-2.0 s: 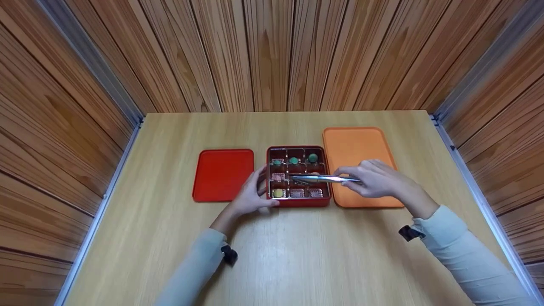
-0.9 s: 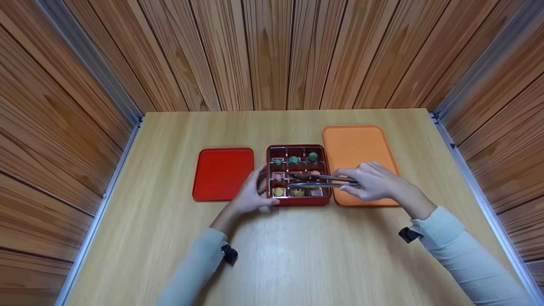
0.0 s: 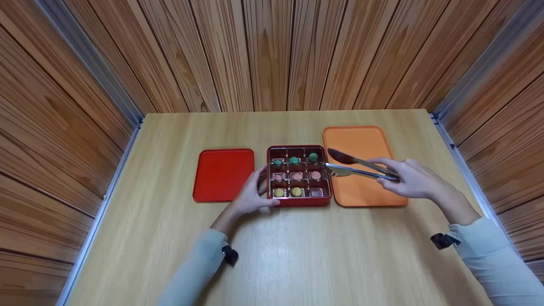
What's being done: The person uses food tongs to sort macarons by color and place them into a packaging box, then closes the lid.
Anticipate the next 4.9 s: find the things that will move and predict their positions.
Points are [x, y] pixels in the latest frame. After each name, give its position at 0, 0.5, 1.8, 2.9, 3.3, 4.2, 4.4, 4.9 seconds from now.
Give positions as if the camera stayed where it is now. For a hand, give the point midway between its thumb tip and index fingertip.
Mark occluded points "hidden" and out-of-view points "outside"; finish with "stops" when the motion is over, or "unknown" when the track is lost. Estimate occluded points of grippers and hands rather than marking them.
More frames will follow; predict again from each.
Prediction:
metal food tongs: [366, 168] [383, 168] [411, 176] [411, 171] [405, 167] [376, 164] [370, 164] [355, 170]
right hand: [375, 174] [394, 173] [420, 183] [419, 179] [415, 173] [387, 170] [381, 171] [367, 175]

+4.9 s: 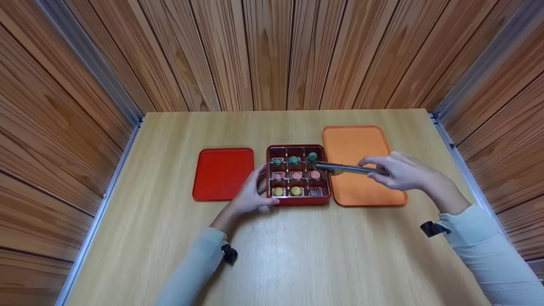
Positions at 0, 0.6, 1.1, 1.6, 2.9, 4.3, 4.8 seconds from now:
metal food tongs: [354, 169] [345, 179] [345, 179] [350, 174] [395, 152] [419, 160] [417, 160]
right hand: [367, 175] [360, 183] [360, 184] [362, 179] [407, 161] [429, 167] [427, 170]

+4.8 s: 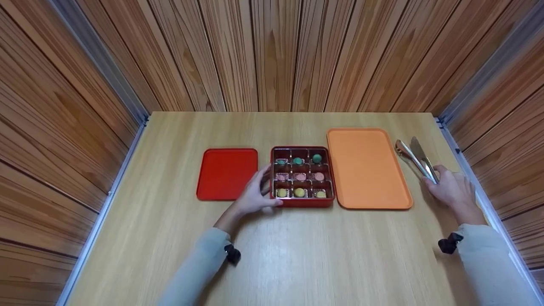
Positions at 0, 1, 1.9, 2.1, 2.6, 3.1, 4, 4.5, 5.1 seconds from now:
left hand: [282, 182] [281, 178] [267, 163] [259, 160] [238, 164] [214, 171] [210, 177] [212, 181] [217, 185]
right hand: [432, 174] [431, 165] [375, 146] [360, 142] [324, 138] [285, 139] [249, 150] [244, 158] [245, 172]

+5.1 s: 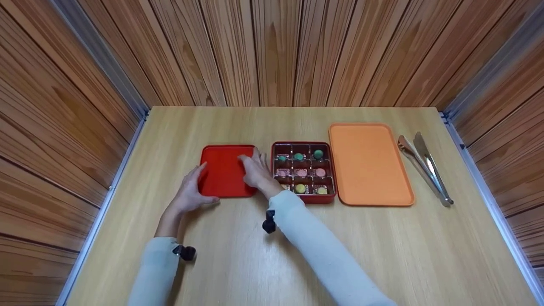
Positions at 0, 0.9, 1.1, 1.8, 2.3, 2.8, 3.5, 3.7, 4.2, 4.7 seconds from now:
red square box lid: [228, 171] [228, 170] [228, 170] [228, 166] [237, 159] [256, 154] [285, 149] [294, 148] [306, 150] [307, 151]
left hand: [217, 180] [220, 187] [220, 187] [220, 184] [229, 178] [249, 172] [276, 165] [285, 165] [296, 165] [295, 169]
right hand: [246, 167] [242, 168] [242, 168] [245, 163] [256, 156] [272, 149] [301, 144] [311, 145] [326, 141] [333, 127]

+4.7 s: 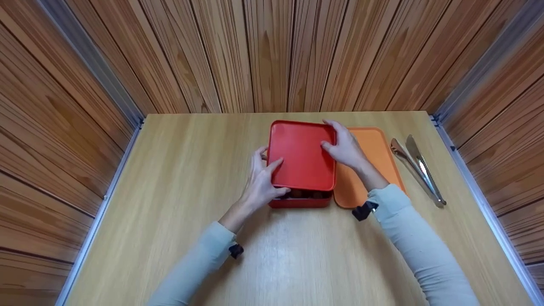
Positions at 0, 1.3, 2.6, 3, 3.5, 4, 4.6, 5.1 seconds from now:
red square box lid: [302, 156] [304, 138] [298, 160] [297, 165] [299, 170] stops
left hand: [291, 173] [273, 137] [281, 174] [281, 180] [282, 188] [284, 194] [283, 195] [284, 170]
right hand: [327, 132] [335, 125] [330, 173] [327, 181] [322, 192] [321, 199] [321, 201] [318, 166]

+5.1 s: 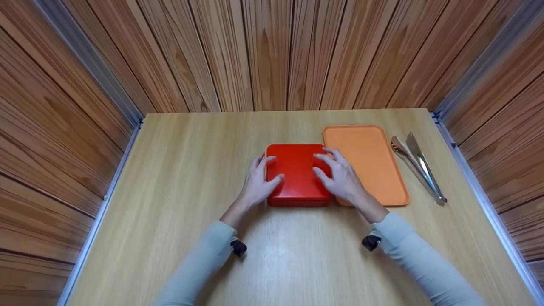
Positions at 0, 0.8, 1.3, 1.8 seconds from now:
left hand: [284, 168] [289, 169] [289, 167] [288, 157]
right hand: [317, 164] [312, 165] [313, 165] [315, 153]

